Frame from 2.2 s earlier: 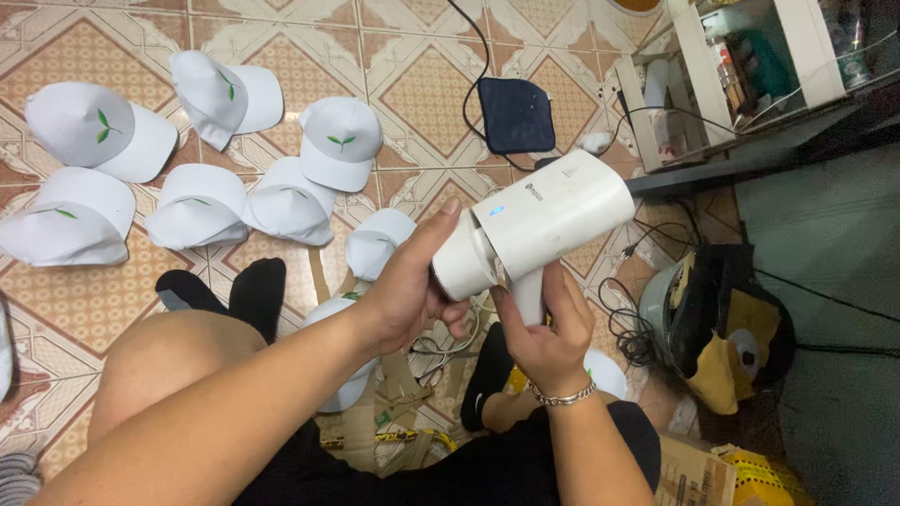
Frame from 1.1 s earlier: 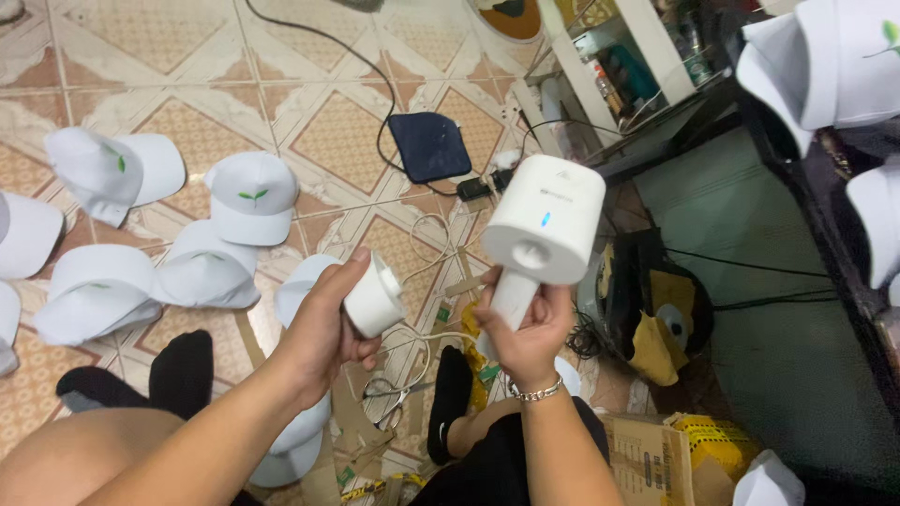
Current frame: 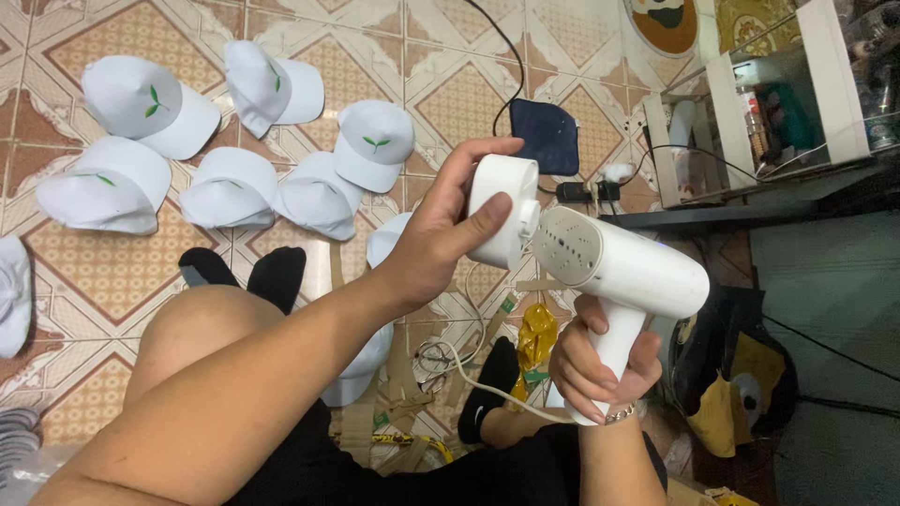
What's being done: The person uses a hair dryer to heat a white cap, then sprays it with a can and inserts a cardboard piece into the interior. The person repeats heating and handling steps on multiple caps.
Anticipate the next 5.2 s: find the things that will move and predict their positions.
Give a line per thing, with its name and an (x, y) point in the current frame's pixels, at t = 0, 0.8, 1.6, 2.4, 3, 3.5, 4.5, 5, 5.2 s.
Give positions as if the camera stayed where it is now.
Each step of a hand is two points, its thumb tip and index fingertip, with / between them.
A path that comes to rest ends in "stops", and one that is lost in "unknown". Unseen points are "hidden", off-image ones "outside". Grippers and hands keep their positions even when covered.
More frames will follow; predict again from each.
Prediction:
white handheld steamer body: (623, 281) (614, 279) (611, 280) (680, 256) (718, 284) (650, 257) (586, 258) (569, 260) (563, 264)
white oval steamer water tank: (503, 211) (517, 226) (517, 232) (477, 223) (475, 221) (467, 221) (468, 232) (481, 233) (521, 284)
left hand: (506, 200)/(518, 147) (529, 238)/(538, 172) (531, 245)/(542, 170) (487, 203)/(508, 199) (493, 199)/(502, 197) (441, 172)/(484, 207) (466, 184)/(485, 225) (466, 188)/(505, 195) (522, 321)/(543, 249)
right hand: (660, 337)/(601, 328) (648, 331)/(592, 324) (647, 336)/(584, 320) (710, 312)/(647, 283) (726, 330)/(689, 329) (652, 299)/(611, 283) (568, 298)/(557, 278) (556, 309)/(550, 275) (549, 317)/(547, 276)

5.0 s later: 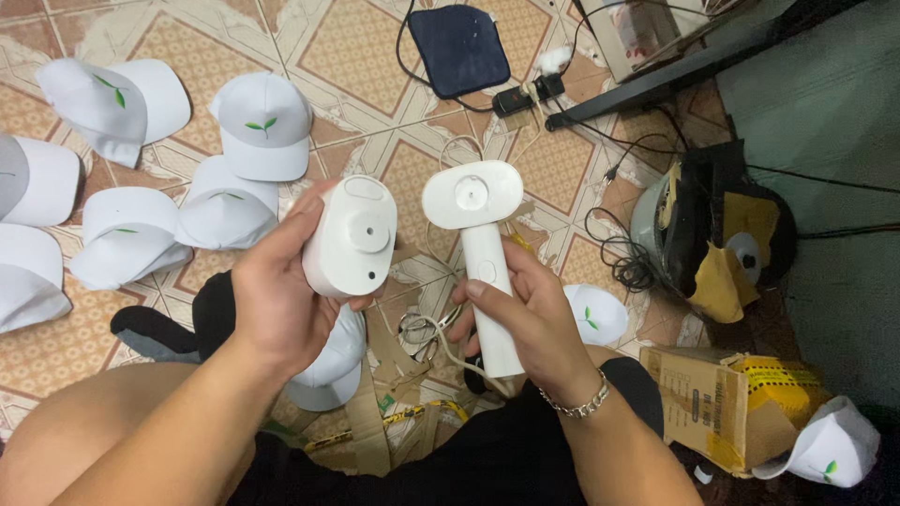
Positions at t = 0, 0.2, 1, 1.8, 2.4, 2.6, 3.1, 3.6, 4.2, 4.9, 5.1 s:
white handheld steamer body: (477, 222) (471, 221) (490, 217) (497, 280) (500, 296) (504, 286) (542, 292) (564, 316) (594, 293) (420, 229) (406, 212)
white oval steamer water tank: (352, 238) (387, 298) (363, 283) (348, 231) (289, 259) (251, 369) hidden (252, 314) (387, 307) (121, 262) (153, 258)
left hand: (307, 197)/(366, 182) (401, 340)/(400, 247) (303, 223)/(399, 217) (355, 255)/(306, 194) (330, 262)/(126, 303) unknown
right hand: (473, 285)/(467, 241) (467, 297)/(464, 243) (493, 279)/(492, 237) (501, 289)/(493, 266) (488, 271)/(484, 267) (478, 253)/(472, 254) (494, 250)/(485, 241) (497, 271)/(491, 248) (496, 296)/(524, 251) (418, 265)/(432, 237) (404, 252)/(419, 222)

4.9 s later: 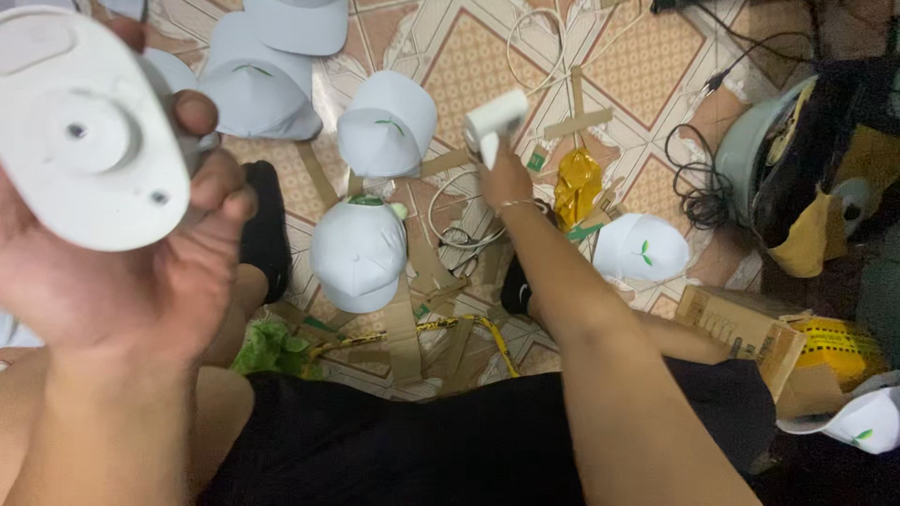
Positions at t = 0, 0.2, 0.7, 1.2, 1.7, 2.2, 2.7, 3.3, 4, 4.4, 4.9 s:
white handheld steamer body: (494, 124) (480, 100) (469, 133) stops
white oval steamer water tank: (84, 129) (136, 128) (262, 157) (336, 176) (326, 221) (348, 287) (353, 243) (396, 272) (408, 262) (412, 263) (405, 256)
large silver metal scissors: (460, 253) (460, 253) (452, 263) (443, 274) (517, 230) (770, 241) (649, 228) (636, 287) (608, 290) (581, 302) (671, 315)
left hand: outside/(143, 99) (58, 108)/(173, 73) (196, 116)/(296, 79) (251, 127)/(369, 137) (215, 163)/(320, 137) (302, 271)/(339, 184) (271, 191)/(365, 142) (346, 196)/(449, 187) (405, 225)/(447, 194) (408, 220)/(447, 198) (380, 193)/(447, 184)
right hand: (479, 166)/(501, 133) (465, 148)/(489, 111) (446, 275)/(447, 264) (429, 271)/(421, 253) (514, 237)/(518, 205) outside (688, 235)/(777, 214) (607, 278)/(820, 295) (550, 319)/(695, 271) (537, 327)/(601, 288) (654, 314)/(768, 298)

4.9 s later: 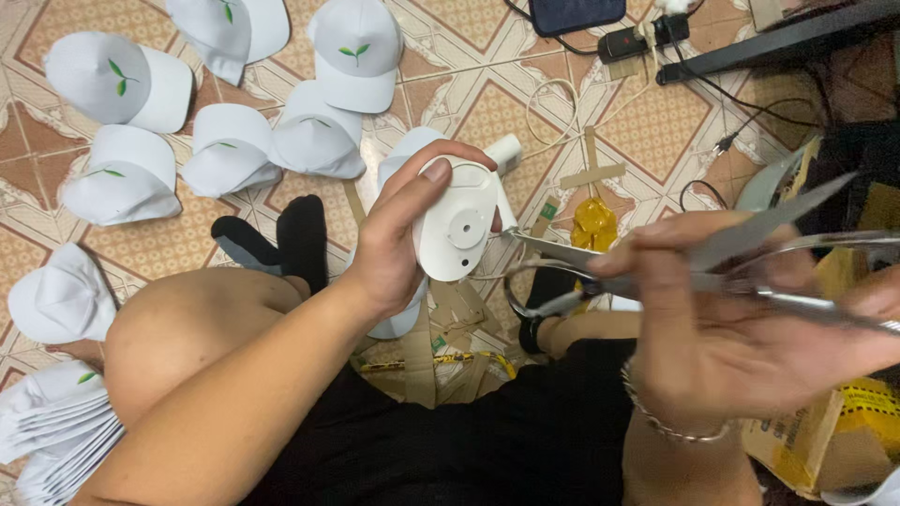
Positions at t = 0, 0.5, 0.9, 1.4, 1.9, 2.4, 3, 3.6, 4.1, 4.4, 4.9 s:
white oval steamer water tank: (456, 219) (463, 224) (469, 224) (470, 221) (466, 217) (443, 170) (575, 88) (860, 82) (895, 87) (879, 96) (697, 35)
large silver metal scissors: (682, 278) (640, 286) (627, 285) (611, 281) (605, 273) (608, 194) (640, 165) (791, 172) (815, 181) (817, 188) (807, 207)
left hand: (440, 165)/(489, 166) (443, 168)/(504, 169) (458, 177)/(505, 171) (462, 180)/(504, 171) (459, 178)/(498, 165) (465, 151)/(467, 99) (643, 92)/(604, 47) outside/(870, 64) outside outside/(897, 79) outside
right hand: (652, 242)/(732, 213) (597, 271)/(793, 252) (594, 279)/(621, 216) (577, 268)/(602, 237) (559, 238)/(756, 201) (577, 165)/(682, 152) (667, 143)/(701, 148) (826, 163)/(822, 136) (842, 170)/(839, 143) (847, 171)/(844, 146) (827, 164)/(848, 161)

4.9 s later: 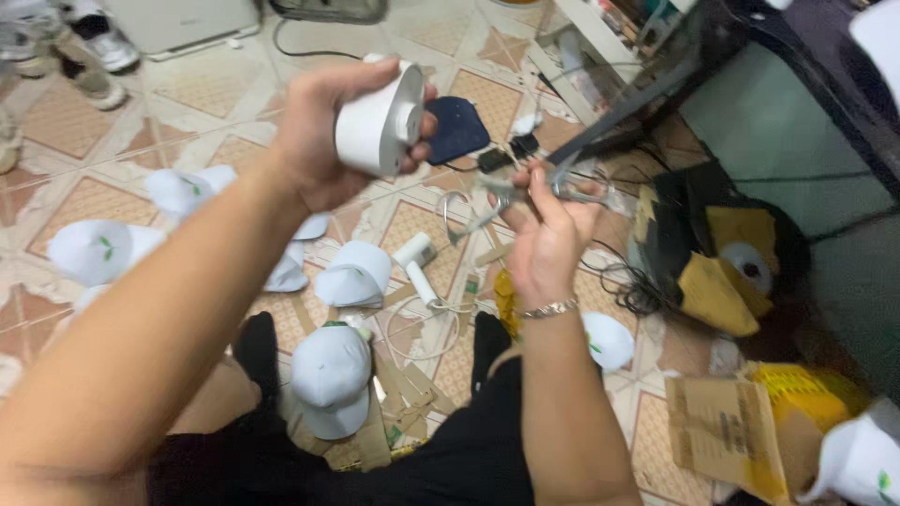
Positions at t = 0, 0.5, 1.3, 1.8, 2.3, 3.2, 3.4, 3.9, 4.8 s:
white handheld steamer body: (415, 259) (415, 259) (415, 259) (415, 259) (406, 236) (358, 140) (350, 152) (330, 167) (335, 173)
white oval steamer water tank: (381, 118) (273, 224) (219, 214) (224, 217) (252, 215) (271, 216) (293, 216) (321, 224) (301, 201)
large silver metal scissors: (527, 194) (430, 259) (408, 361) stops
left hand: (385, 60)/(426, 92) (215, 181)/(317, 192) (164, 188)/(251, 179) (178, 192)/(252, 200) (202, 193)/(268, 180) (233, 189)/(268, 185) (251, 195)/(284, 186) (283, 190)/(317, 199) (315, 199)/(272, 184)
right hand: (540, 173)/(556, 170) (427, 286)/(441, 250) (413, 369)/(419, 368) (371, 321)/(368, 316) (414, 274)/(422, 253) (375, 184)/(378, 180) (368, 221)/(382, 197) (361, 226)/(366, 197) (361, 229)/(365, 203)

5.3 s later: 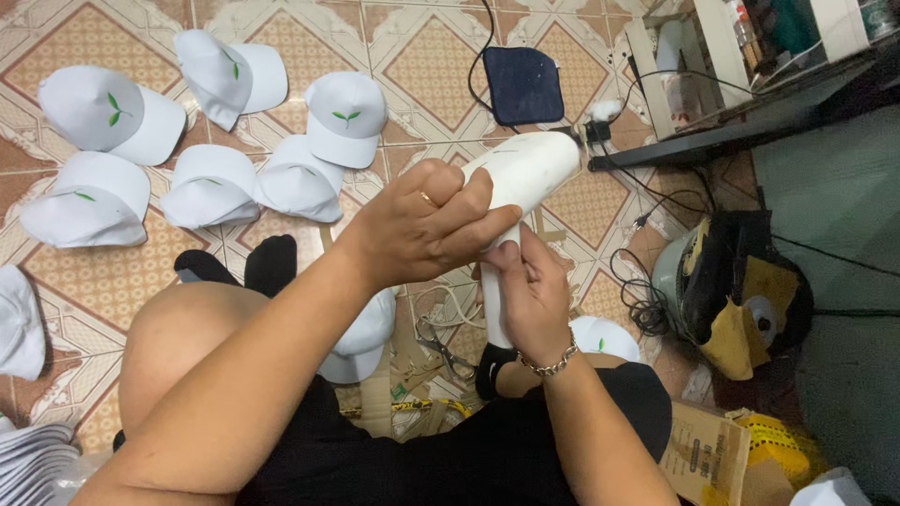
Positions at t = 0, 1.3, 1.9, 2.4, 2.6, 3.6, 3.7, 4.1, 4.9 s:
white handheld steamer body: (523, 180) (533, 194) (526, 189) (547, 307) (551, 311) (551, 295) (554, 296) (565, 293) (585, 211)
white oval steamer water tank: (471, 201) (512, 275) (497, 249) (487, 240) (487, 243) (470, 240) (469, 243) (466, 239) (669, 220)
left hand: (503, 253)/(519, 205) (515, 291)/(534, 263) (505, 292)/(533, 198) (496, 275)/(513, 211) (497, 284)/(514, 211) (480, 288)/(513, 206) (475, 280)/(509, 214) (480, 285)/(501, 207) (397, 123)/(439, 101)
right hand: (508, 246)/(485, 243) (451, 295)/(460, 258) (449, 304)/(464, 259) (441, 316)/(450, 295) (443, 318)/(453, 298) (450, 309)/(463, 282) (450, 316)/(461, 289) (443, 314)/(449, 303) (603, 282)/(562, 267)

